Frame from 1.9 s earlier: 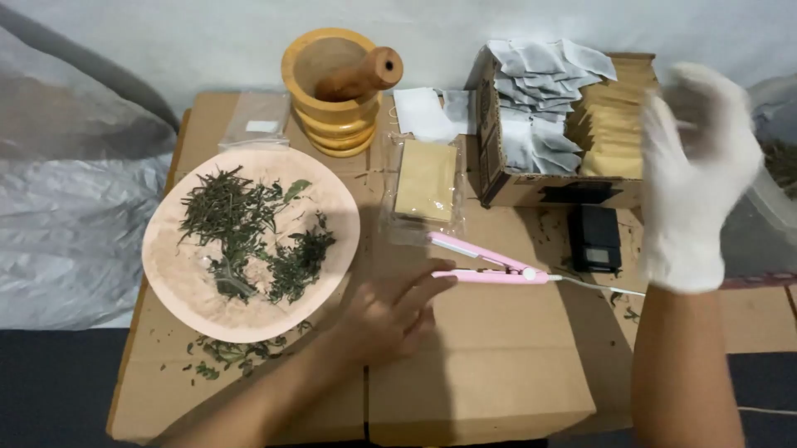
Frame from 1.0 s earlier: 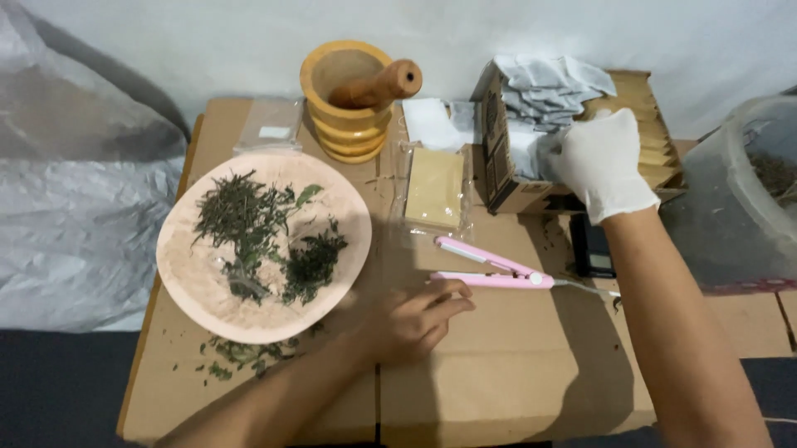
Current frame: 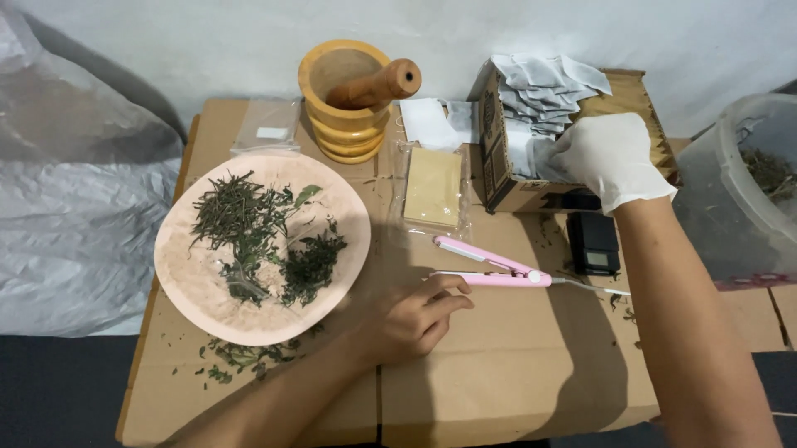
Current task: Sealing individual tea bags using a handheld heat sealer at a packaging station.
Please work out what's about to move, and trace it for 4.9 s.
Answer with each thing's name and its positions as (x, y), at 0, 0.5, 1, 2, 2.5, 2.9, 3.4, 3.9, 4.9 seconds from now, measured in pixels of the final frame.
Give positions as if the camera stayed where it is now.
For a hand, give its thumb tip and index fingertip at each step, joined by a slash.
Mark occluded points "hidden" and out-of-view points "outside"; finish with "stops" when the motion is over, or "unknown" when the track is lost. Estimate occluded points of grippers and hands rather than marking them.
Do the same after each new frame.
pink handheld heat sealer: (494, 269) (494, 269) (494, 269) (494, 269) (494, 269) (474, 259) (482, 243) (462, 251) (458, 262)
white tea bag with string: hidden (548, 159) (534, 149) (452, 249) (440, 255) (415, 240) (429, 254) (427, 268) (425, 261)
left hand: (447, 306)/(463, 307) (442, 309)/(463, 307) (445, 274)/(444, 255) (428, 244)/(426, 234) (440, 262)/(447, 246) (419, 244)/(421, 235) (434, 257)/(439, 259) (442, 274)/(447, 266) (445, 265)/(444, 257)
right hand: (553, 161)/(553, 152) (540, 148)/(579, 179) (563, 172)/(559, 156) (474, 247)/(475, 243) (454, 261)/(449, 234) (477, 291)/(490, 253) (476, 265)/(474, 221) (451, 264)/(463, 250) (459, 274)/(467, 261)

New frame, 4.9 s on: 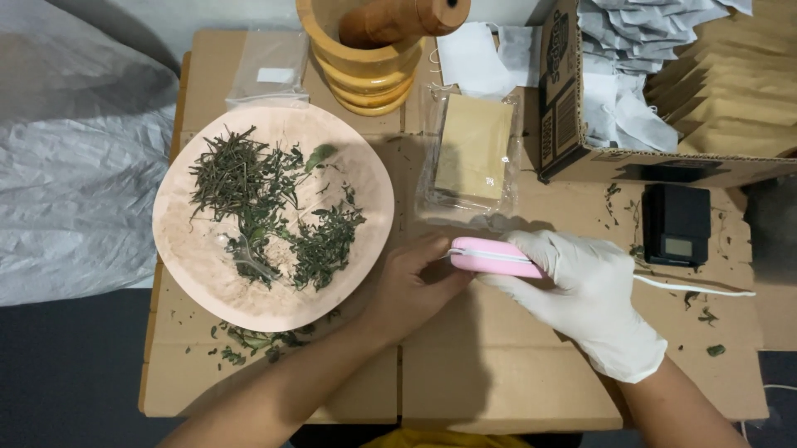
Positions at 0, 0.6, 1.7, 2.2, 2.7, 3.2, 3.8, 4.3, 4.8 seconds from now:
pink handheld heat sealer: (498, 258) (492, 265) (488, 272) (486, 270) (486, 273) (494, 292) (495, 256) (493, 273) (496, 305)
white tea bag with string: (456, 255) (453, 265) (449, 271) (449, 269) (456, 301) (462, 314) (464, 284) (460, 292) (474, 326)
left hand: (481, 262)/(480, 252) (480, 268)/(482, 262) (474, 277)/(466, 288) (477, 271)/(438, 300) (463, 286)/(442, 310) (467, 308)/(458, 324) (472, 283)/(469, 298) (467, 276)/(435, 306) (478, 323)/(423, 336)
right hand: (497, 268)/(509, 256) (496, 270)/(495, 256) (489, 274)/(492, 265) (488, 275)/(492, 269) (478, 284)/(485, 297) (490, 282)/(513, 313) (496, 273)/(498, 284) (477, 287)/(482, 276) (488, 293)/(517, 329)

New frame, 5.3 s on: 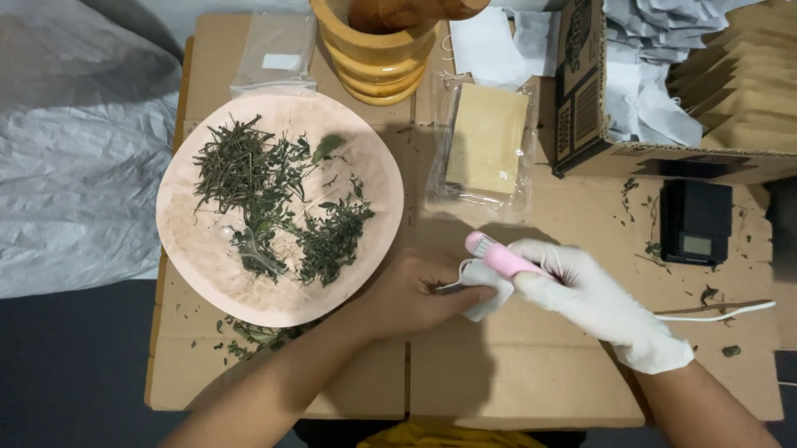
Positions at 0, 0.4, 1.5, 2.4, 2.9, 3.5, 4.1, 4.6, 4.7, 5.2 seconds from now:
pink handheld heat sealer: (507, 259) (507, 274) (499, 275) (516, 263) (516, 257) (506, 271) (503, 276) (504, 274) (503, 273) (498, 280)
white tea bag with string: (482, 289) (470, 293) (478, 296) (463, 258) (467, 264) (469, 269) (468, 277) (469, 275) (470, 273) (463, 278)
left hand: (494, 286)/(454, 312) (483, 283)/(451, 309) (486, 295)/(454, 316) (480, 270)/(494, 254) (479, 274)/(491, 262) (473, 269)/(485, 268) (477, 276)/(488, 268) (487, 268)/(462, 295) (485, 267)/(460, 294) (483, 269)/(456, 301)
right hand: (498, 285)/(507, 302) (485, 295)/(497, 279) (498, 271)/(505, 306) (495, 274)/(520, 219) (498, 272)/(492, 235) (490, 279)/(473, 256) (495, 279)/(501, 251) (491, 286)/(499, 262) (491, 288)/(501, 265) (484, 295)/(495, 271)

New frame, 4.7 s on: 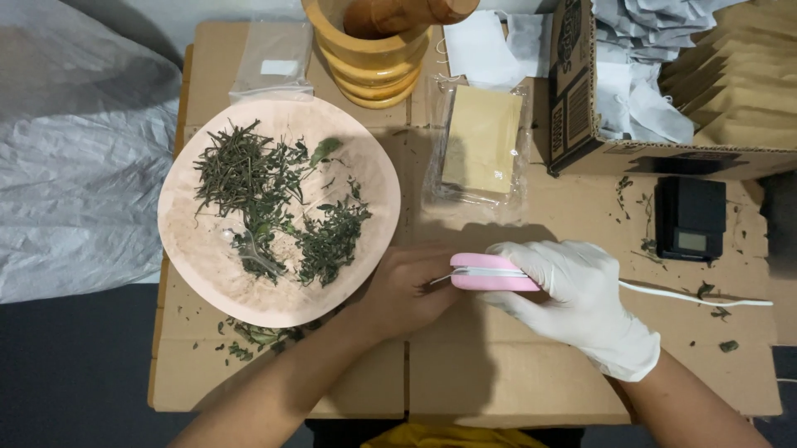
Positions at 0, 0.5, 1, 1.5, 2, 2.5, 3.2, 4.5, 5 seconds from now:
pink handheld heat sealer: (497, 273) (493, 279) (495, 292) (497, 283) (497, 278) (520, 297) (501, 278) (502, 264) (503, 278)
white tea bag with string: (463, 273) (457, 278) (469, 324) (475, 310) (485, 313) (481, 308) (474, 311) (465, 287) (461, 282)
left hand: (478, 266)/(455, 293) (476, 269)/(450, 300) (476, 309)/(444, 317) (487, 298)/(457, 329) (498, 303)/(467, 328) (471, 310)/(484, 321) (479, 291)/(476, 312) (472, 291)/(478, 303) (472, 284)/(467, 295)
right hand: (485, 287)/(495, 264) (479, 295)/(490, 270) (487, 307)/(485, 298) (491, 271)/(529, 311) (501, 283)/(509, 313) (502, 263)/(524, 319) (497, 294)/(498, 281) (480, 293)/(486, 266) (474, 299)/(490, 276)

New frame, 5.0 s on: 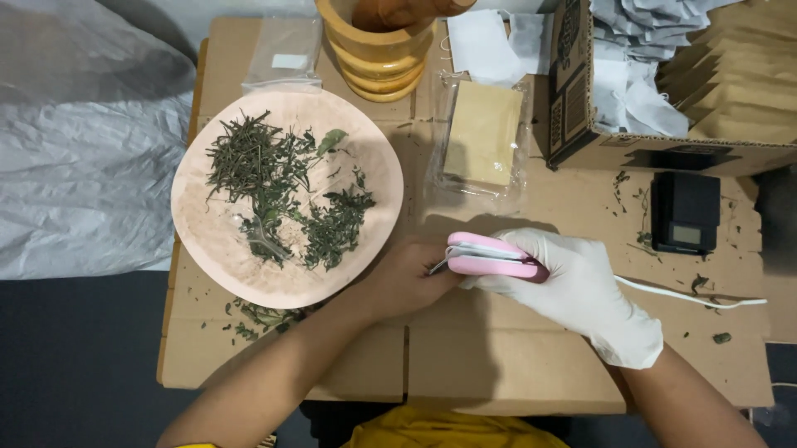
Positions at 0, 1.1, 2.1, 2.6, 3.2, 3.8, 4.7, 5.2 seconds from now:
pink handheld heat sealer: (498, 258) (506, 284) (510, 245) (499, 250) (509, 239) (507, 241) (504, 243) (499, 250)
white tea bag with string: (458, 264) (472, 292) (455, 260) (456, 261) (471, 232) (474, 231) (468, 232) (459, 240)
left hand: (469, 266)/(464, 277) (476, 293)/(448, 308) (472, 249)/(449, 280) (468, 255)/(450, 277) (457, 231)/(464, 215) (457, 233)/(459, 230) (441, 226)/(456, 206) (462, 253)/(467, 197)
right hand: (470, 277)/(486, 256) (497, 270)/(523, 301) (491, 274)/(492, 238) (491, 266)/(500, 251) (497, 252)/(516, 235) (488, 254)/(508, 238) (486, 249)/(508, 243) (482, 256)/(507, 257)

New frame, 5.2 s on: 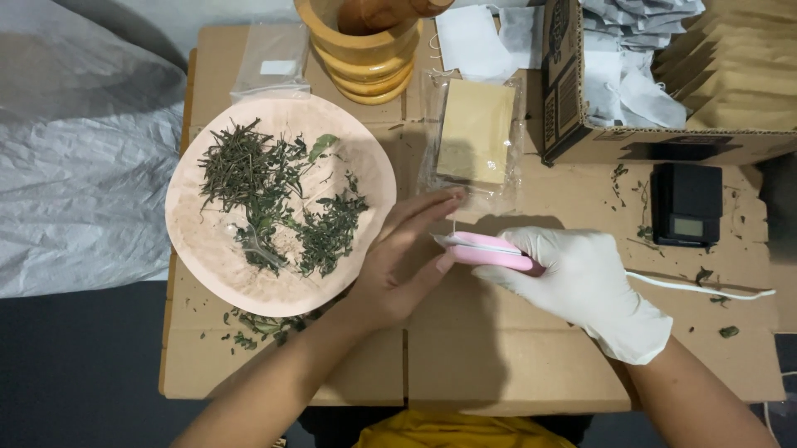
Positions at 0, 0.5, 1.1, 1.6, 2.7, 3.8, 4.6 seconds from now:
pink handheld heat sealer: (494, 251) (508, 243) (551, 204) (493, 245) (494, 232) (494, 224) (490, 244)
white tea bag with string: (453, 243) (463, 242) (466, 260) (456, 259) (462, 258) (464, 254) (452, 254)
left hand: (454, 258)/(458, 200) (455, 239)/(465, 213) (465, 260)/(468, 256) (464, 252)/(468, 261) (467, 247)/(461, 267) (480, 267)/(477, 258) (467, 255)/(454, 273)
right hand: (478, 258)/(503, 258) (489, 258)/(503, 252) (535, 210)/(523, 212) (469, 259)/(485, 244) (484, 249)/(492, 251) (494, 233)/(509, 270) (483, 260)/(494, 244)

